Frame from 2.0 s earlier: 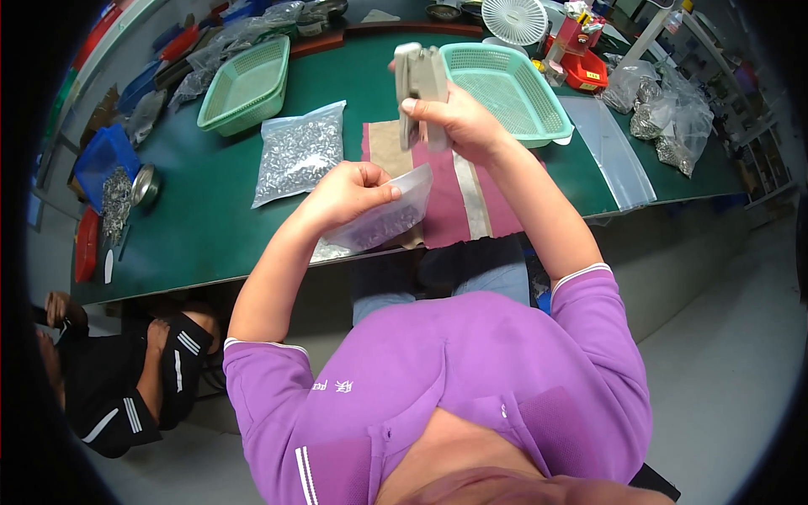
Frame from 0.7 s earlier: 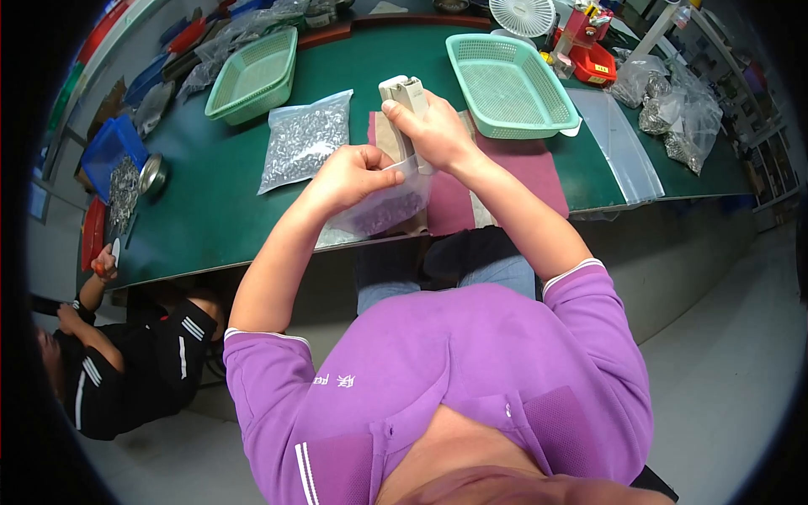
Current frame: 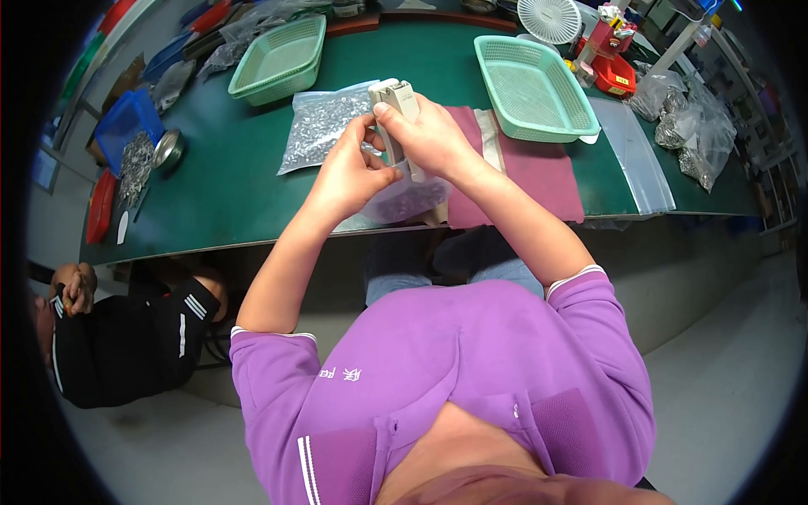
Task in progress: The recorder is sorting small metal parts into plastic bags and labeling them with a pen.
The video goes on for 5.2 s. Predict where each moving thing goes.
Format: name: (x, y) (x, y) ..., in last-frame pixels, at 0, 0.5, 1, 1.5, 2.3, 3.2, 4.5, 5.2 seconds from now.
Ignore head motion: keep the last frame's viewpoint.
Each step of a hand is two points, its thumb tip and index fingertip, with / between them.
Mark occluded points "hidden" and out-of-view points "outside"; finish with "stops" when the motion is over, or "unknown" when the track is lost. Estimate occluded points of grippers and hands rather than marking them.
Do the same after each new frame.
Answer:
beige stapler: (396, 121) (404, 119) (361, 135) (353, 142) (454, 125) hidden (478, 133) (478, 133)
clear plastic bag of small metal parts: (404, 198) (403, 196) (401, 195) (405, 195) (406, 190) (424, 164) (432, 143) (432, 143)
left hand: (398, 175)/(381, 124) (377, 182)/(370, 152) (361, 184)/(347, 169) (364, 184)/(346, 174) (410, 228)/(385, 161) (393, 165)/(365, 141) (574, 215)/(603, 196) (601, 212)/(617, 190)
right hand: (379, 109)/(388, 109) (382, 105)/(389, 102) (338, 123)/(354, 119) (331, 125)/(347, 129) (446, 130)/(453, 110) (412, 91)/(419, 74) (582, 260)/(582, 248) (542, 300)/(542, 301)

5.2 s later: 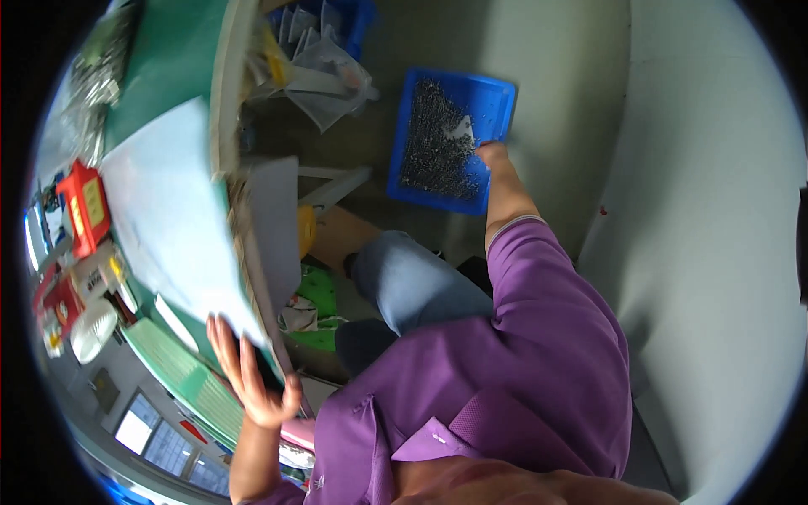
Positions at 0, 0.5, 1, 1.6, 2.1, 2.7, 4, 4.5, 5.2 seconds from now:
white paper slip: (461, 130) (459, 133) (461, 135) (463, 129) (409, 146) (287, 429) (318, 458) stops
left hand: (293, 376)/(241, 333) (270, 365)/(222, 325) (267, 343)/(230, 297) (290, 372)/(244, 326) (293, 343)/(241, 307) (314, 445)/(295, 432) (305, 453)/(301, 450) stops
right hand: (475, 151)/(478, 145) (448, 145)/(474, 135) (460, 146)/(470, 148) (473, 139)/(477, 134) (447, 143)/(461, 145) (315, 429)/(299, 445) (404, 198)/(403, 187) (428, 186)/(434, 181) (440, 123)/(448, 124)

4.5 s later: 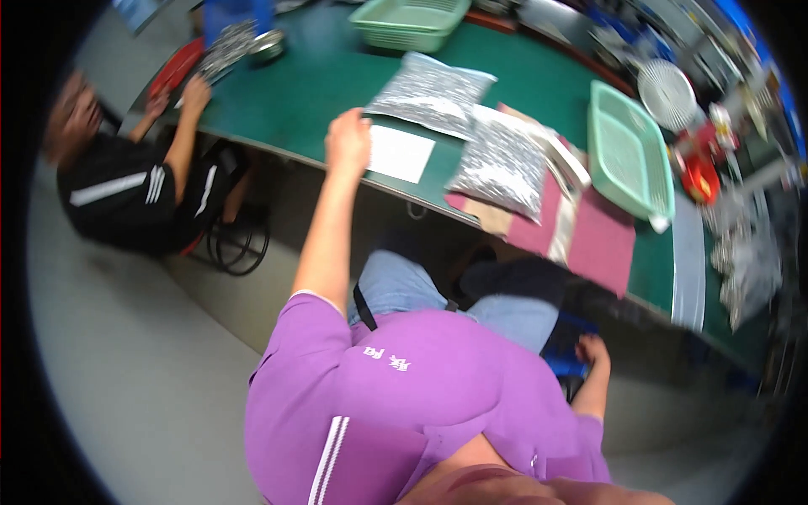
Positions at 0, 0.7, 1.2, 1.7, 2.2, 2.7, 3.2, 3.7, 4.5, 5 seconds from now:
left hand: (368, 120)/(361, 109) (374, 117)/(369, 109) (375, 118)/(369, 109) (372, 119)/(366, 110) (371, 117)/(366, 109) (366, 117)/(362, 107) (382, 147)/(385, 135) (388, 191)/(388, 149) (390, 145)/(386, 116) (384, 137)/(378, 116)
right hand: (581, 338)/(582, 342) (589, 342)/(587, 346) (588, 341)/(586, 344) (582, 333)/(579, 340) (587, 326)/(586, 330) (590, 339)/(588, 342) (592, 368)/(589, 369) (590, 380)/(588, 382) (654, 342)/(660, 337) (662, 323)/(653, 312)

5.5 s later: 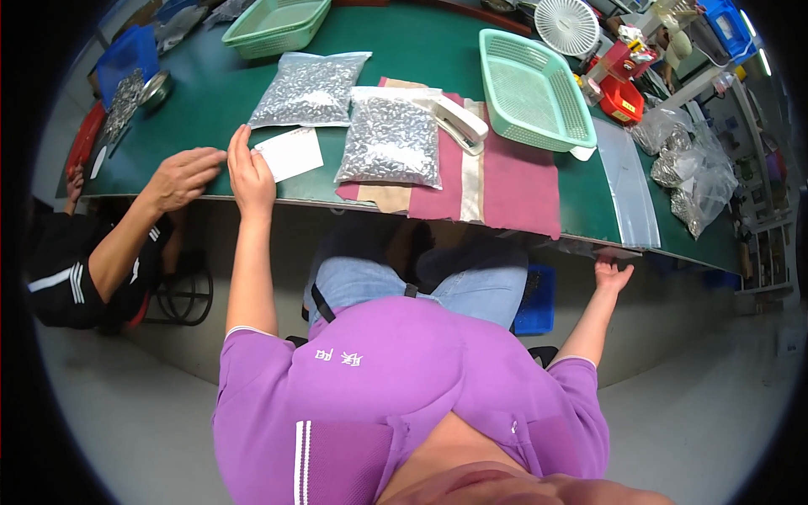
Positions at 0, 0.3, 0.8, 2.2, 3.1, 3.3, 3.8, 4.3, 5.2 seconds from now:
small gray drawer: (616, 256) (618, 264) (619, 270) (619, 270) (587, 253) hidden hidden hidden hidden
black marker pen: hidden hidden hidden (637, 307) (618, 266) (499, 222) (394, 202) (426, 217) (482, 119)
black pen cap: hidden hidden hidden hidden hidden hidden (373, 270) (367, 237) (358, 158)
left hand: (255, 150)/(251, 129) (295, 207)/(294, 191) (278, 200)/(252, 177) (330, 173)/(333, 165) (362, 191)/(362, 179) (436, 252)/(436, 238) (382, 247)/(392, 271) (365, 258)/(365, 230) (354, 171)/(356, 170)
right hand: (634, 266)/(615, 254) (634, 286)/(616, 272) (631, 298)/(618, 298) (638, 304)/(632, 299) (606, 265)/(604, 256) (485, 236)/(479, 229) (399, 225)/(393, 205) (418, 207)/(390, 233) (480, 100)/(457, 83)

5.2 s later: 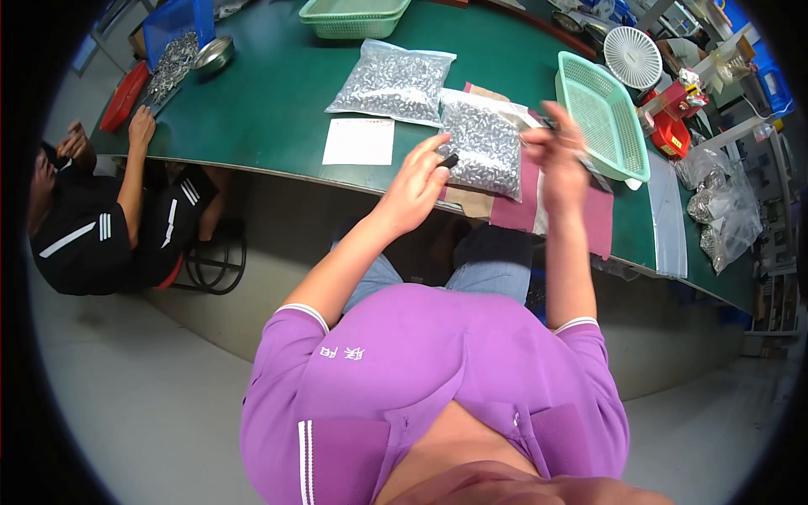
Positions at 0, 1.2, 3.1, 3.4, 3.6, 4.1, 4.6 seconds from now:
black marker pen: (571, 149) (524, 116) (523, 128) stops
black pen cap: (448, 162) (486, 187) stops
left hand: (445, 174)/(444, 172) (489, 183)/(481, 178) stops
right hand: (575, 133)/(551, 110) (498, 105)/(505, 122) (492, 118)/(505, 135) stops

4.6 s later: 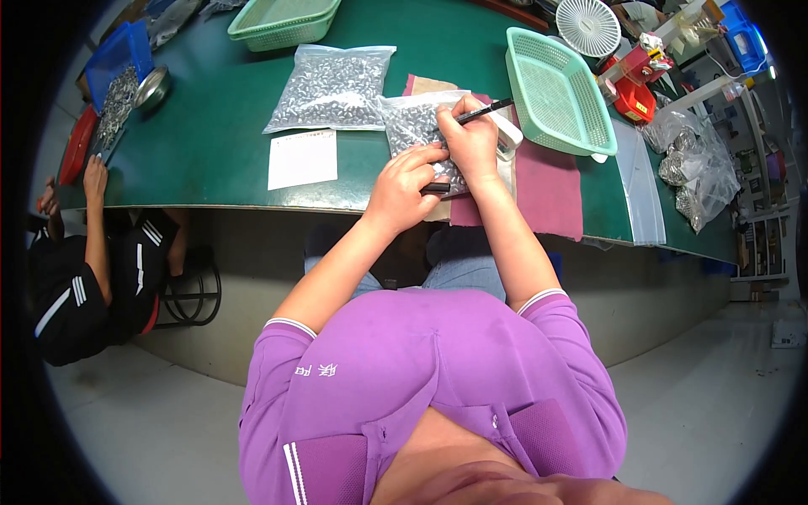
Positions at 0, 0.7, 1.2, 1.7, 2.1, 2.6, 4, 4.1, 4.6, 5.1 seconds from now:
black marker pen: (473, 115) (493, 112) (485, 121) (481, 123) (488, 123) stops
black pen cap: (436, 188) (454, 185) (451, 185) (449, 187) (454, 186) stops
left hand: (441, 181)/(432, 180) (448, 180)/(443, 176) (450, 183)/(444, 178) (453, 182)/(444, 179) (454, 181)/(453, 173) stops
right hand: (441, 109)/(456, 126) (460, 96)/(470, 108) (455, 107)/(469, 123) (449, 113)/(465, 128) (459, 111)/(472, 126) (459, 103)/(465, 116) (451, 112)/(465, 129) (451, 113)/(465, 128) (457, 113)/(468, 128) (458, 108)/(468, 124)

